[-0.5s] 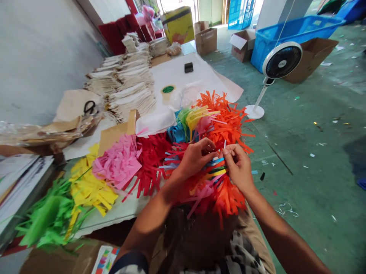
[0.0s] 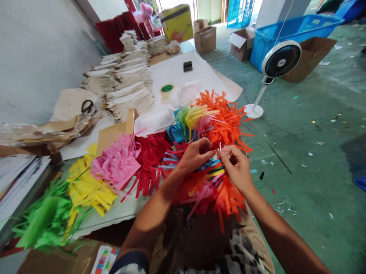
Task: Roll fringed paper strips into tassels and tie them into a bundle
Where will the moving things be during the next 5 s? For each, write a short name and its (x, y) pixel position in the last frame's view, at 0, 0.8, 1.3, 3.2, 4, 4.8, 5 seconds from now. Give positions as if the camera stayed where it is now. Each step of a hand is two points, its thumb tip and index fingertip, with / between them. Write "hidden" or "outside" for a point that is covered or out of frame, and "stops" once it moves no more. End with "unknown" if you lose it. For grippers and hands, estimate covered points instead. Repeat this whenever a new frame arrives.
pink paper tassel: (204, 124) (204, 124) (204, 124) (204, 124) (204, 124) (209, 118) (187, 109)
left hand: (218, 152)/(211, 151) (211, 145)/(212, 153) (213, 150)/(211, 154) (217, 147)/(217, 150) (196, 143)/(198, 144) (188, 96)/(190, 101) (165, 81)/(171, 81)
right hand: (220, 152)/(220, 156) (218, 158)/(222, 164) (218, 158)/(222, 164) (222, 152)/(217, 152) (222, 146)/(221, 148) stops

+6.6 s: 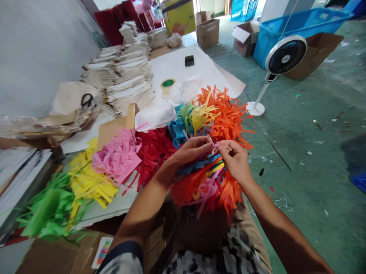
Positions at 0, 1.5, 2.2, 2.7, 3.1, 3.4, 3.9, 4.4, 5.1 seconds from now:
pink paper tassel: (214, 147) (212, 146) (212, 146) (213, 148) (212, 150) (209, 154) (193, 157) stops
yellow paper tassel: (202, 116) (202, 116) (202, 116) (202, 116) (202, 116) (202, 116) (203, 114) (217, 130) (219, 139)
white string: (217, 142) (213, 142) (212, 141) (213, 140) (214, 141) (213, 147) (212, 148) hidden hidden
left hand: (217, 144)/(212, 151) (214, 138)/(209, 144) (214, 141)/(210, 145) (217, 145)/(212, 146) (215, 142)/(213, 145) (211, 139)/(212, 140) (196, 131)/(197, 134) (216, 130)/(211, 128) (222, 148)/(219, 147)
right hand: (217, 146)/(216, 146) (214, 150)/(214, 157) (214, 150)/(217, 159) (214, 149)/(218, 159) (215, 149)/(213, 148) (216, 147)/(215, 151) (215, 149)/(213, 152) (217, 148)/(215, 150) (223, 145)/(221, 142)

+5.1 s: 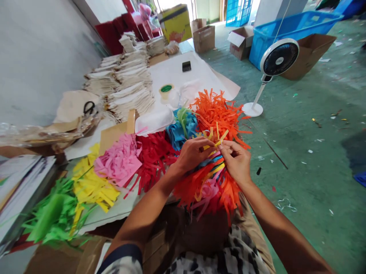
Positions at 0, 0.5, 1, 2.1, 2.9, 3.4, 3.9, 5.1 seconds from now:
multicolored paper tassel bundle: (209, 183) (208, 184) (207, 184) (208, 185) (208, 184) (204, 181) (206, 179) (207, 172)
yellow paper tassel: (214, 140) (213, 141) (212, 140) (213, 140) (206, 147) (201, 142) stops
green paper tassel: (182, 117) (182, 117) (182, 117) (182, 117) (182, 117) (182, 117) (180, 114) (203, 125)
white string: hidden hidden hidden hidden (215, 147) (215, 144) (217, 143) (212, 124)
left hand: (218, 149)/(216, 148) (216, 145)/(209, 146) (209, 144)/(208, 143) (212, 141)/(211, 143) (208, 143)/(208, 143) (181, 134)/(187, 134) (183, 117)/(184, 116) (204, 131)/(205, 128)
right hand: (219, 146)/(218, 143) (218, 145)/(217, 146) (213, 147)/(214, 152) (214, 147)/(215, 151) (217, 149)/(217, 153) (217, 148)/(217, 150) (220, 146)/(218, 149) (211, 129)/(212, 134)

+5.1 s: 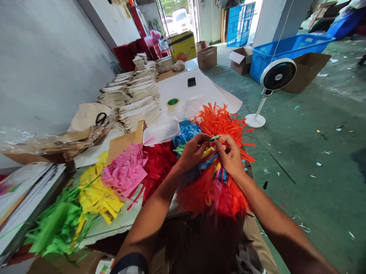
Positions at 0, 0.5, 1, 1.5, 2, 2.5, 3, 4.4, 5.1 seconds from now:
multicolored paper tassel bundle: (213, 185) (214, 185) (214, 185) (215, 185) (214, 184) (217, 184) (230, 188) (242, 181) (229, 211)
green paper tassel: (210, 140) (209, 140) (210, 138) (211, 141) (211, 143) (210, 150) hidden hidden hidden
white string: (217, 137) (218, 138) (215, 142) hidden hidden hidden hidden (250, 151) (229, 164)
left hand: (209, 143)/(211, 141) (209, 141)/(207, 140) (208, 140)/(207, 138) (211, 140)/(210, 143) (212, 137)/(213, 139) (226, 159)/(216, 157) (230, 173)/(208, 168) (241, 158)/(227, 161) (236, 178)/(229, 169)
right hand: (216, 142)/(218, 146) (214, 144)/(215, 148) (216, 144)/(214, 147) (216, 143)/(215, 146) (218, 144)/(217, 142) (217, 139)/(216, 144) (212, 140)/(212, 144) (251, 144)/(251, 142) (231, 173)/(239, 179)

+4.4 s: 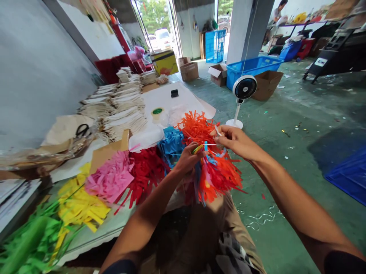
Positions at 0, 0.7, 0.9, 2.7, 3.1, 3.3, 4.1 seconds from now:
multicolored paper tassel bundle: (213, 169) (201, 190) (197, 196) outside outside outside outside
white string: (213, 144) (200, 155) hidden (243, 197) (205, 218) (208, 221) (207, 224)
left hand: (210, 152)/(201, 156) (203, 163)/(201, 160) (199, 175)/(200, 168) outside/(188, 271) (206, 268)/(196, 257) (211, 266)/(190, 255) (213, 270)/(205, 256)
right hand: (212, 139)/(214, 138) (202, 162)/(208, 166) (197, 171)/(196, 175) (264, 178)/(265, 171) (213, 263)/(210, 256) (211, 254)/(214, 258) (206, 245)/(209, 252)

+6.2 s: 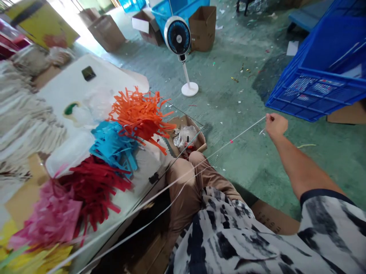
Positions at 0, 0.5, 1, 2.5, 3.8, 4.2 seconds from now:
multicolored paper tassel bundle: hidden hidden hidden outside outside (149, 270)
white string: (206, 159) hidden hidden (163, 220) (132, 249) (129, 202)

